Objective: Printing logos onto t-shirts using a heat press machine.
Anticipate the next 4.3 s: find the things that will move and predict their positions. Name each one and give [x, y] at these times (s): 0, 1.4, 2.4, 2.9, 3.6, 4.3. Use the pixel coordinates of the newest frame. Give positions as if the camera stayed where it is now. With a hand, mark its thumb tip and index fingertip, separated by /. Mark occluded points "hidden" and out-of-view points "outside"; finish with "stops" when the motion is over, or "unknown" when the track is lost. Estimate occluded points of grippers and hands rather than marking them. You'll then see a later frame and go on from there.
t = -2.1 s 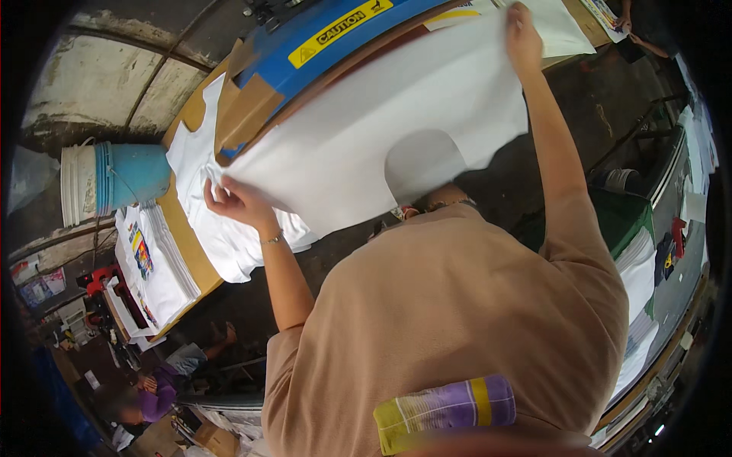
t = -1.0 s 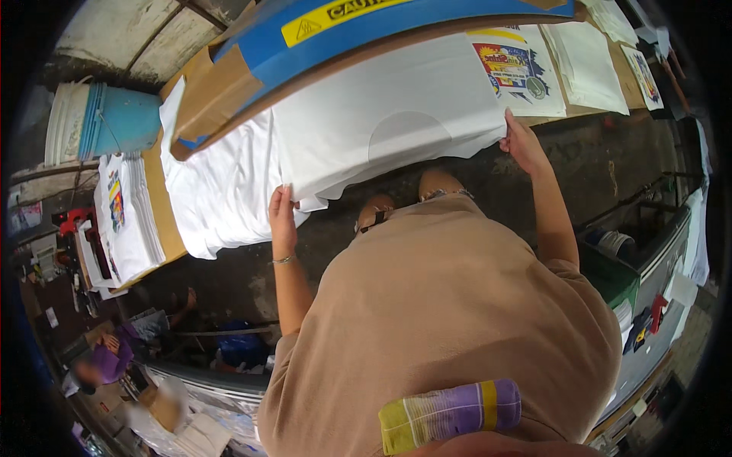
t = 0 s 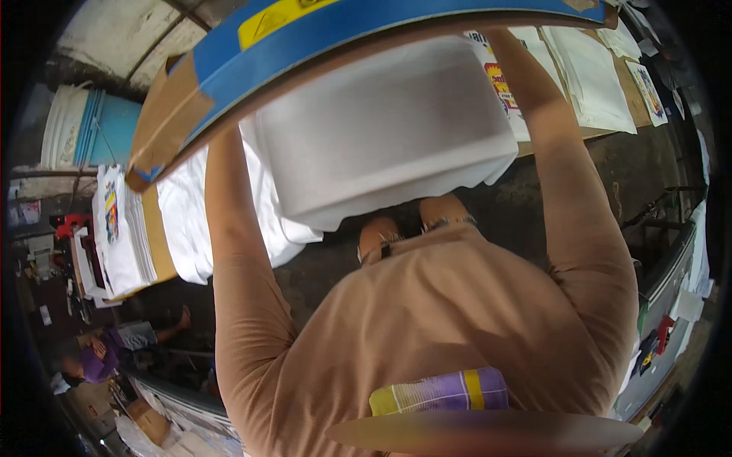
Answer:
white sleeveless shirt: [377, 126] [367, 147] [344, 128] stops
printed logo transfer sheet: [496, 78] [496, 78] [496, 78] [571, 89] [563, 85] [456, 191]
left hand: [227, 74]/[227, 65] [264, 210]/[284, 204] [272, 223]/[268, 221] [358, 248]/[351, 247] [387, 261]/[387, 258] [337, 227]/[342, 217]
right hand: outside [513, 131]/[508, 133] [532, 138]/[536, 135] [545, 126]/[555, 129] [563, 111]/[564, 117] [383, 128]/[372, 118]

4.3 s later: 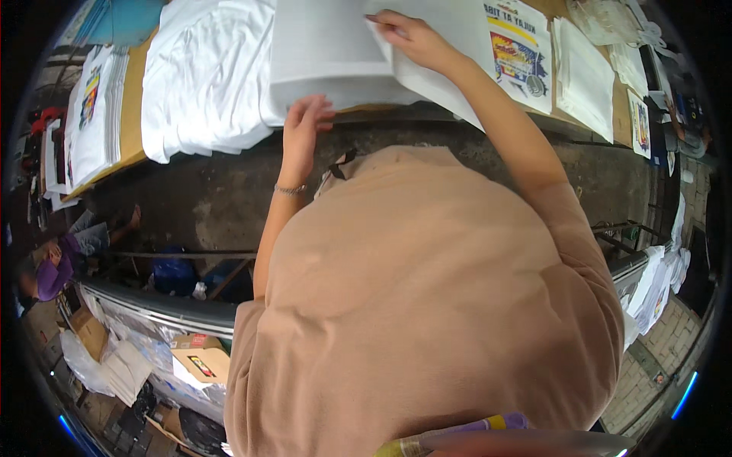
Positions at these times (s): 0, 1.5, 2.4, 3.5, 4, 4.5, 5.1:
printed logo transfer sheet: [432, 59] [371, 37] [369, 17] [369, 17] [369, 17] [369, 17] hidden
left hand: [316, 102]/[322, 98] [325, 33]/[311, 14] [258, 45]/[254, 35] [316, 57]/[316, 33] outside unknown
right hand: [383, 31]/[376, 24] [451, 21]/[460, 4] [512, 48]/[511, 35] [462, 54]/[461, 40] unknown

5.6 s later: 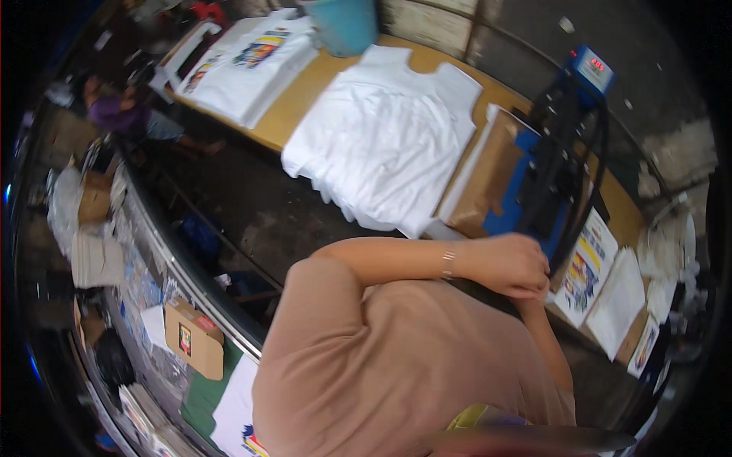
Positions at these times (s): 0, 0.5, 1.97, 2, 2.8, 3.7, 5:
blue heat press lid with handle: [528, 194] [531, 199] [510, 203] stops
white sleeveless shirt: [383, 143] [383, 143] [405, 133] [404, 128] [370, 155] [346, 53] [340, 52]
left hand: [528, 294]/[528, 280] [152, 267]/[129, 227] [371, 135]/[371, 139] [372, 130]/[377, 137] [311, 123]/[320, 136] [272, 1]/outside [243, 6]/outside
right hand: [510, 276]/[515, 273] [515, 291]/[525, 282] [498, 58]/[497, 56] [503, 49]/[501, 45] [433, 211]/[428, 212] [524, 88]/[524, 73] [543, 113]/[549, 93]

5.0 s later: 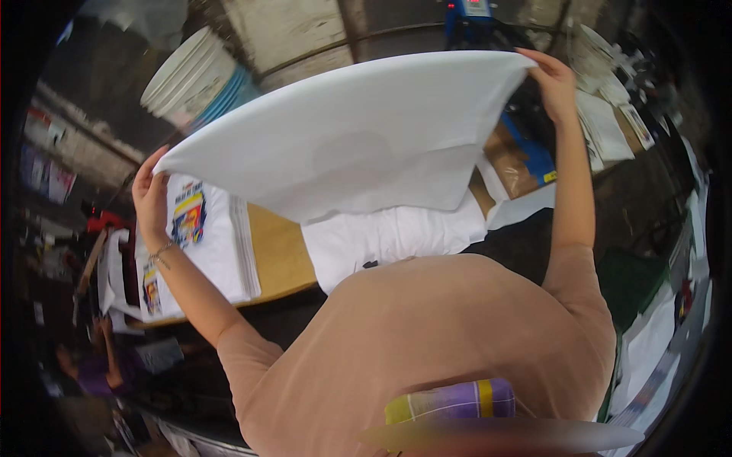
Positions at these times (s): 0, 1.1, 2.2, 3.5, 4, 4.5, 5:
blue heat press lid with handle: [524, 149] [524, 149] [524, 149] [550, 137] stops
white sleeveless shirt: [355, 131] [367, 187] [427, 138] stops
left hand: [164, 168]/[164, 149] [229, 192]/[240, 178] [559, 193]/[567, 185] [561, 166]/[552, 158] stops
right hand: [530, 69]/[521, 51] [492, 87]/[481, 80] [540, 278]/[539, 275] [621, 360]/[618, 358] [624, 357]/[621, 356] [621, 334]/[624, 334] [619, 353]/[610, 359]

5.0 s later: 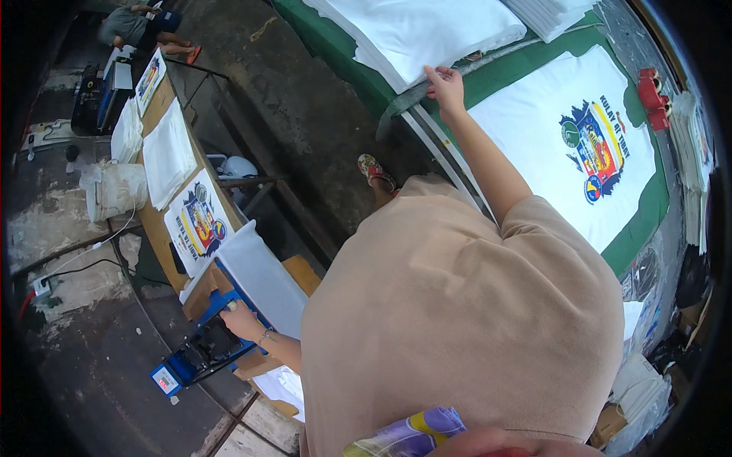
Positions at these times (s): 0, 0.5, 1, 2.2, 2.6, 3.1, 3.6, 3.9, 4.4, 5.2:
right hand: [424, 68]/[437, 71] [414, 67]/[434, 70] [404, 44]/[426, 39] [393, 74]/[426, 62] [397, 84]/[425, 70] [406, 74]/[420, 73] [408, 78]/[419, 73] [400, 81]/[420, 75] [413, 75]/[418, 77] [408, 88]/[407, 81]

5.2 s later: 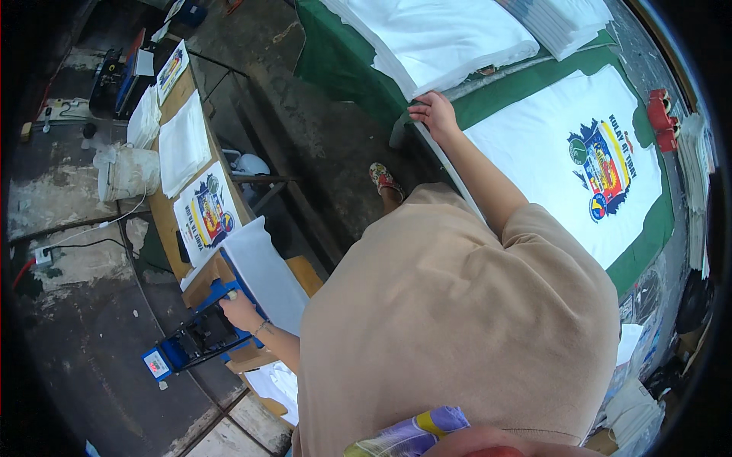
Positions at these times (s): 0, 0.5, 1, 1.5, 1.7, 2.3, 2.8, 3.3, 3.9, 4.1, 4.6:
right hand: [422, 98]/[422, 92] [415, 104]/[418, 91] [427, 88]/[450, 88] [421, 72]/[432, 70] [413, 60]/[429, 61] [415, 44]/[425, 52] [438, 43]/[408, 40] [430, 70]/[443, 71] [424, 31]/[449, 40] [435, 66]/[452, 70] [452, 75]/[465, 70]

